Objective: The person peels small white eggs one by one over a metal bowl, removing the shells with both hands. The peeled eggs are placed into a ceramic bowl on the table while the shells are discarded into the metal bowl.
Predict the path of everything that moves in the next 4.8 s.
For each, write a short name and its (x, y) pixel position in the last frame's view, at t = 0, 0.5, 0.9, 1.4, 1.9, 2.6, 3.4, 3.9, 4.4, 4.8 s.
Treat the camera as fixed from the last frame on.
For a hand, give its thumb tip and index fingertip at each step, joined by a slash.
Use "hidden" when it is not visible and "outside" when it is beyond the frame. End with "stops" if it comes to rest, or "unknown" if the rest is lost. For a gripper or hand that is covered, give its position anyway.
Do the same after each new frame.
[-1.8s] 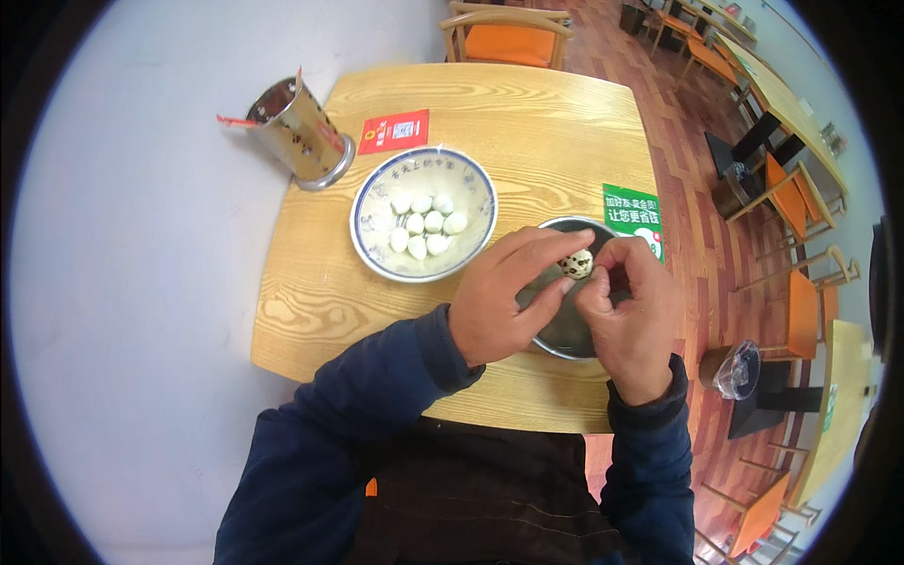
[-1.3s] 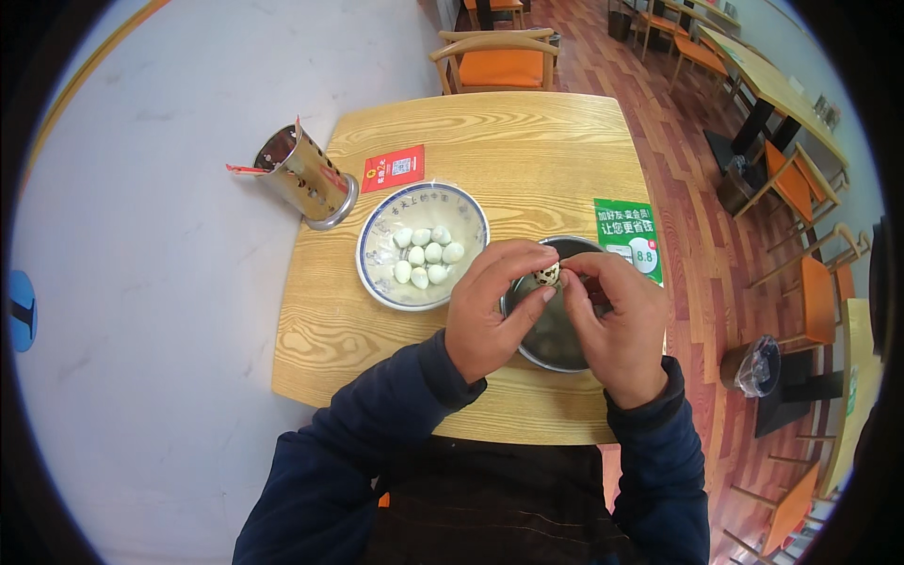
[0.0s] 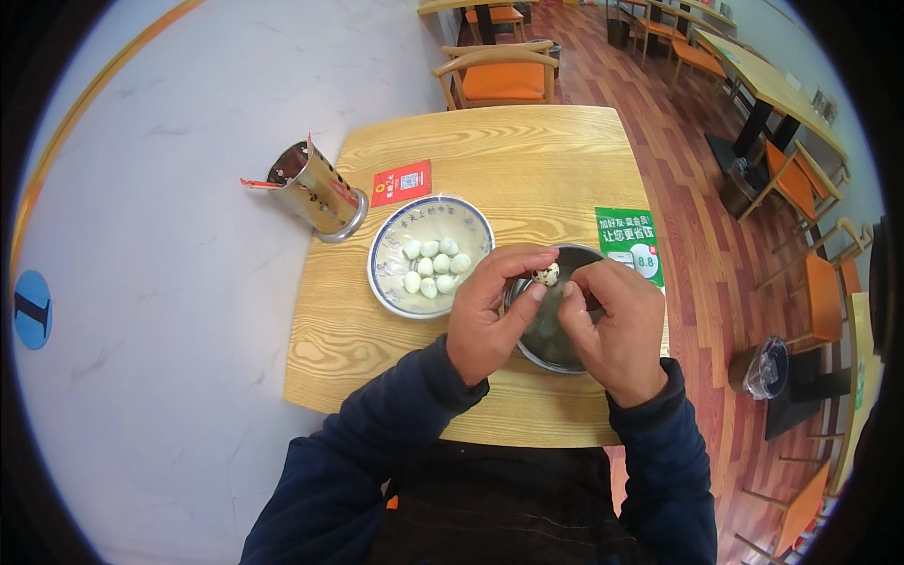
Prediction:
small quail egg: (547, 273) (547, 282) (549, 290) (555, 295) (557, 288) (542, 267) (551, 284) (558, 289) (556, 286) (543, 269)
left hand: (541, 293)/(547, 259) (547, 297)/(545, 273) (544, 301)/(549, 279) (546, 308)/(555, 286) (546, 303)/(551, 273) (540, 290)/(542, 255) (550, 303)/(552, 272) (552, 306)/(559, 278) (548, 301)/(556, 270) (538, 290)/(547, 256)

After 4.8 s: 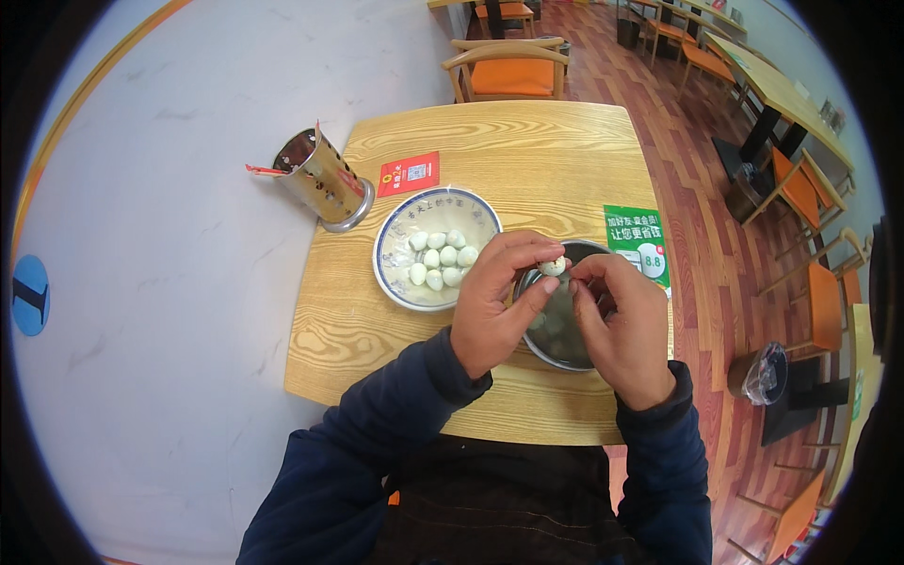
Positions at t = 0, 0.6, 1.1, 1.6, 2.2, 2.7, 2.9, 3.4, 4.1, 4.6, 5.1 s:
small quail egg: (552, 264) (555, 275) (565, 290) (565, 281) (558, 273) (559, 266) (560, 272) (561, 281) (568, 285) (561, 285) (555, 273)
left hand: (546, 286)/(557, 252) (554, 294)/(551, 269) (555, 306)/(560, 284) (561, 304)/(567, 268) (551, 291)/(556, 255) (548, 290)/(552, 252) (554, 295)/(558, 262) (551, 300)/(556, 280) (558, 305)/(567, 271) (556, 297)/(561, 267) (548, 286)/(554, 257)

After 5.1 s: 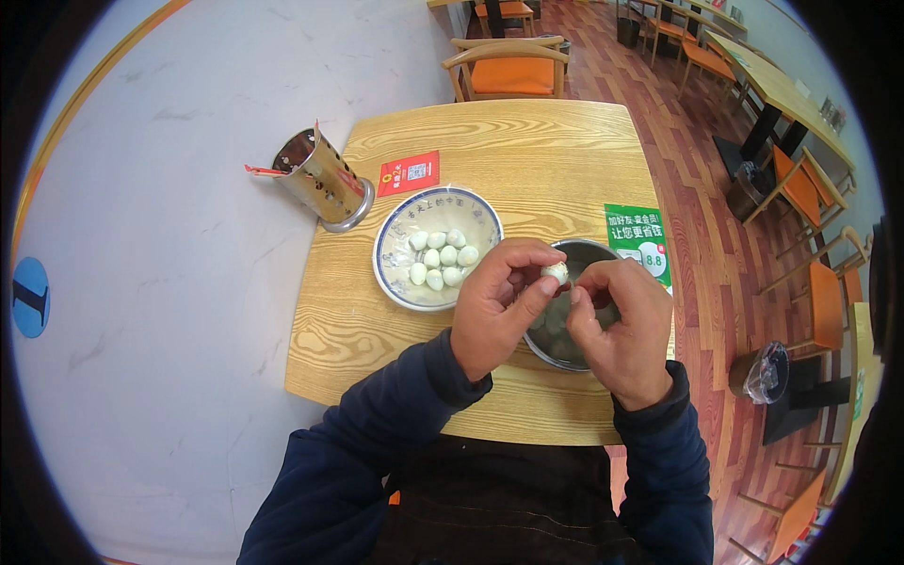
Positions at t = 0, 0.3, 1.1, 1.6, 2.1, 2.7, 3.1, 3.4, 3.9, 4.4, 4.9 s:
small quail egg: (555, 273) (556, 273) (566, 289) (556, 282) (559, 280) (564, 288) (560, 283) (559, 285) (563, 290) (555, 288) (550, 260)
left hand: (548, 285)/(554, 256) (552, 291)/(555, 260) (557, 302)/(568, 273) (545, 289)/(547, 265) (547, 291)/(554, 266) (558, 299)/(562, 276) (550, 294)/(562, 271) (553, 293)/(560, 271) (559, 310)/(570, 276) (548, 300)/(557, 267) (540, 272)/(552, 238)

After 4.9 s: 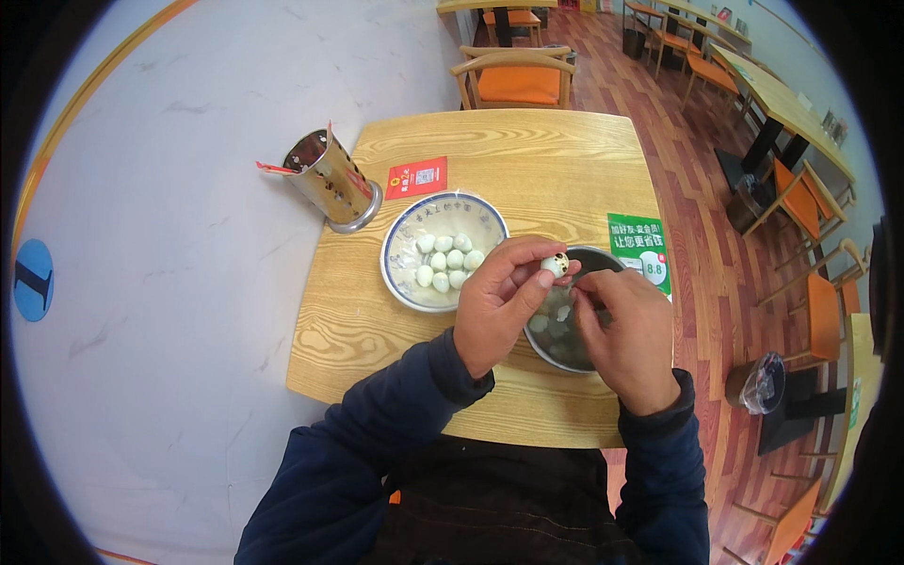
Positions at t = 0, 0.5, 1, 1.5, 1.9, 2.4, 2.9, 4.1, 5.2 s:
small quail egg: (555, 266) (560, 277) (566, 290) (575, 296) (571, 296) (570, 297) (569, 296) (557, 277) (559, 271)
left hand: (545, 277)/(557, 244) (556, 299)/(551, 263) (565, 312)/(556, 280) (557, 311)/(571, 277) (560, 314)/(572, 281) (558, 308)/(574, 278) (561, 314)/(573, 284) (550, 287)/(560, 256) (548, 288)/(548, 264)
right hand: (583, 296)/(587, 287) (578, 291)/(585, 276) (586, 296)/(593, 292) (582, 302)/(597, 295) (577, 304)/(591, 298) (587, 301)/(597, 291) (592, 301)/(600, 292) (621, 284)/(628, 272) (574, 301)/(586, 284)

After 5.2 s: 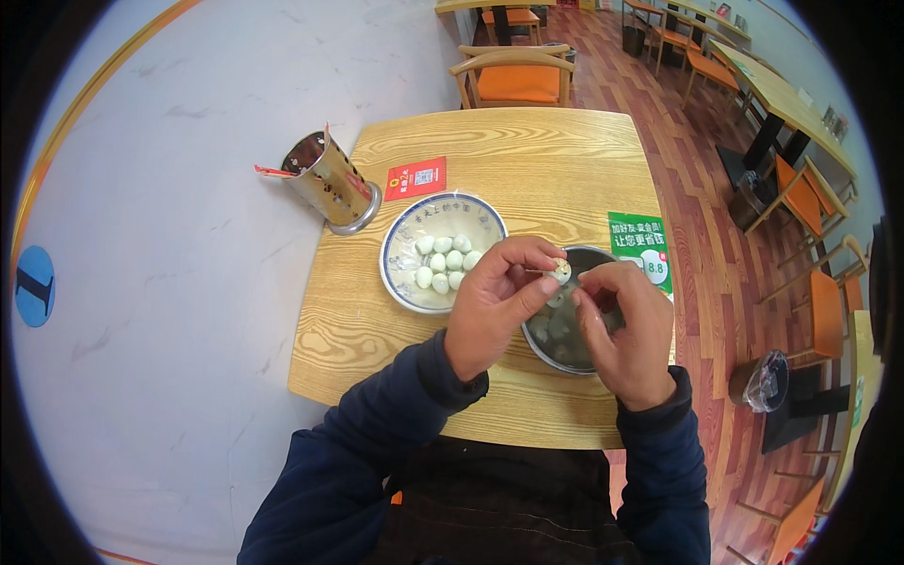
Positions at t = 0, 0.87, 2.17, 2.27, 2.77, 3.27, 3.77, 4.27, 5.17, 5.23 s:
small quail egg: (558, 271) (563, 288) (562, 289) (561, 286) (565, 291) (576, 287) (581, 281) (553, 267) (507, 246) (496, 247)
left hand: (548, 289)/(547, 264) (565, 313)/(553, 294) (563, 307)/(562, 272) (561, 304)/(560, 269) (561, 304)/(562, 266) (564, 298)/(555, 248) (572, 292)/(566, 252) (559, 285)/(551, 241) (611, 389)/(625, 374) (614, 388)/(624, 370)
right hand: (574, 301)/(586, 284) (577, 299)/(585, 286) (585, 306)/(589, 296) (587, 307)/(589, 295) (611, 297)/(613, 284) (583, 306)/(582, 276) (600, 301)/(589, 267) (593, 306)/(587, 284) (521, 257)/(509, 233) (508, 255)/(494, 233)

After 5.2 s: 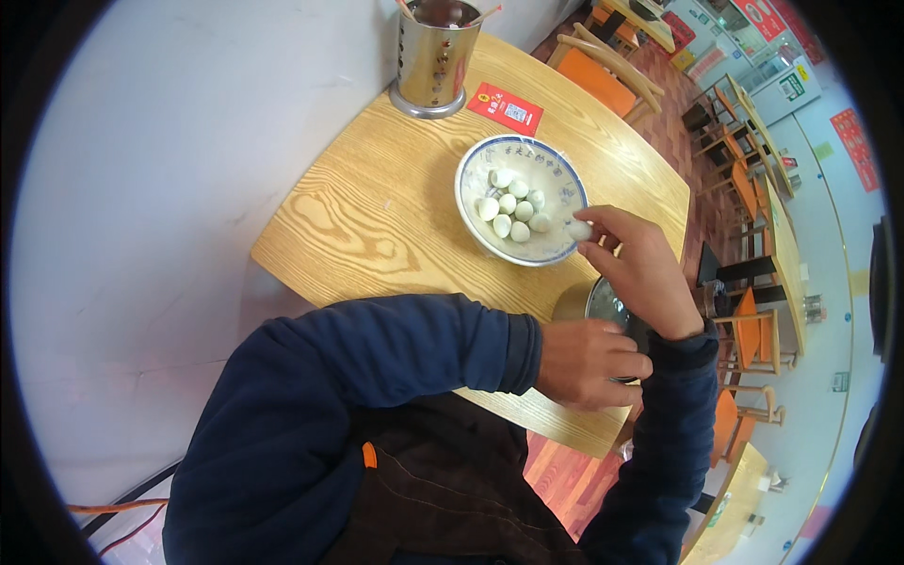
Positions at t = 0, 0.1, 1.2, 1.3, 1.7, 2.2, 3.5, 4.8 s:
small quail egg: (579, 230) (567, 225) (546, 216) stops
left hand: (611, 399)/(634, 393) (611, 399)/(630, 389) (619, 294)/(640, 291) (615, 286)/(637, 281) (612, 288)/(631, 282) (606, 278)/(626, 274) stops
right hand: (596, 251)/(596, 224) (585, 242)/(583, 215) (583, 347)/(584, 328) (578, 347)/(577, 327) (568, 328)/(571, 318) (588, 337)/(592, 320) (586, 339)/(586, 324) (582, 341)/(579, 321)

